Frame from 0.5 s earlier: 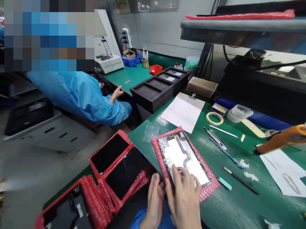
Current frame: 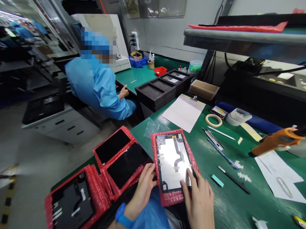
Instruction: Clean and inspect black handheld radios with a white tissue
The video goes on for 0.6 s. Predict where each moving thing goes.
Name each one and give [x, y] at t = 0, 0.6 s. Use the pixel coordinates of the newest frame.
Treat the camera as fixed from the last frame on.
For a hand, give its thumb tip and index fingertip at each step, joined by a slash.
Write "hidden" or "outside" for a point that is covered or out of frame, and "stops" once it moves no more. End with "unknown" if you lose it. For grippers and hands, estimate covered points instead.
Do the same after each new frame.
right hand: [182, 182]/[185, 169] [198, 176]/[193, 171]

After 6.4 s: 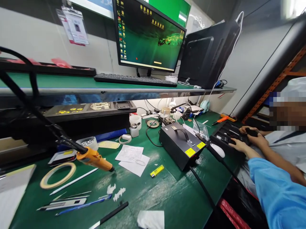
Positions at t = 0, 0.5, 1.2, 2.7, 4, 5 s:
black handheld radio: hidden hidden outside [68, 223] [77, 223] [77, 225]

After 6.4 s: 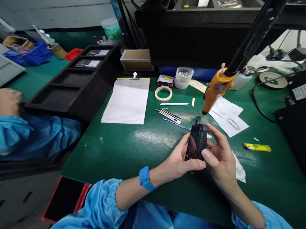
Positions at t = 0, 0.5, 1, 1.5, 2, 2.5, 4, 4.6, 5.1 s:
left hand: [214, 170]/[204, 138] [206, 163]/[201, 141] [201, 151]/[200, 144] [197, 144]/[201, 146] [202, 150]/[201, 140] [201, 141]/[189, 127] [199, 137]/[188, 125] [197, 141]/[187, 126] [195, 136]/[188, 127]
right hand: [201, 146]/[204, 125] [204, 144]/[203, 125] [204, 144]/[201, 126] [205, 143]/[201, 124] [206, 146]/[201, 124] [196, 149]/[188, 126] [195, 147]/[187, 127] [195, 152]/[190, 129] [196, 157]/[191, 128]

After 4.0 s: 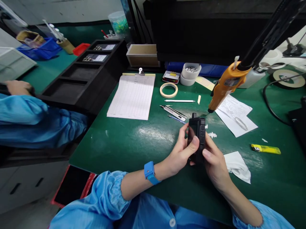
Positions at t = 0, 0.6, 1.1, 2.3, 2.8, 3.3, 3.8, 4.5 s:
left hand: [206, 134]/[193, 123] [203, 138]/[191, 124] [201, 133]/[193, 124] [225, 158]/[195, 124] [227, 168]/[197, 122] [229, 184]/[199, 124] [211, 143]/[194, 121] [212, 142]/[192, 121]
right hand: [201, 145]/[192, 124] [200, 149]/[195, 126] [201, 154]/[197, 126] [204, 156]/[198, 130] [204, 155]/[200, 128] [204, 157]/[200, 129] [219, 150]/[193, 129] [221, 159]/[195, 126]

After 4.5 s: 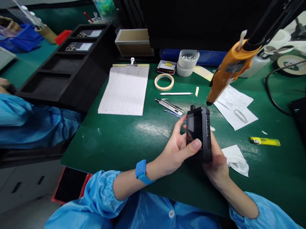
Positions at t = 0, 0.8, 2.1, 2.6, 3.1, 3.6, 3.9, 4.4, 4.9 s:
black handheld radio: [199, 134] [201, 145] [203, 152] [206, 160] [207, 162] [211, 164] [210, 164] [211, 160] [210, 161]
left hand: [211, 139]/[189, 114] [212, 153]/[214, 141] [218, 166]/[207, 138] [217, 175]/[214, 146] [223, 180]/[212, 145] [248, 176]/[224, 134] [222, 180]/[208, 141] [221, 184]/[211, 141] [222, 189]/[219, 147]
right hand: [221, 157]/[193, 120] [223, 159]/[205, 135] [230, 147]/[208, 135] [243, 167]/[213, 146] [269, 160]/[215, 150] [267, 151]/[212, 151] [285, 161]/[216, 151] [304, 174]/[247, 141] outside/[245, 140]

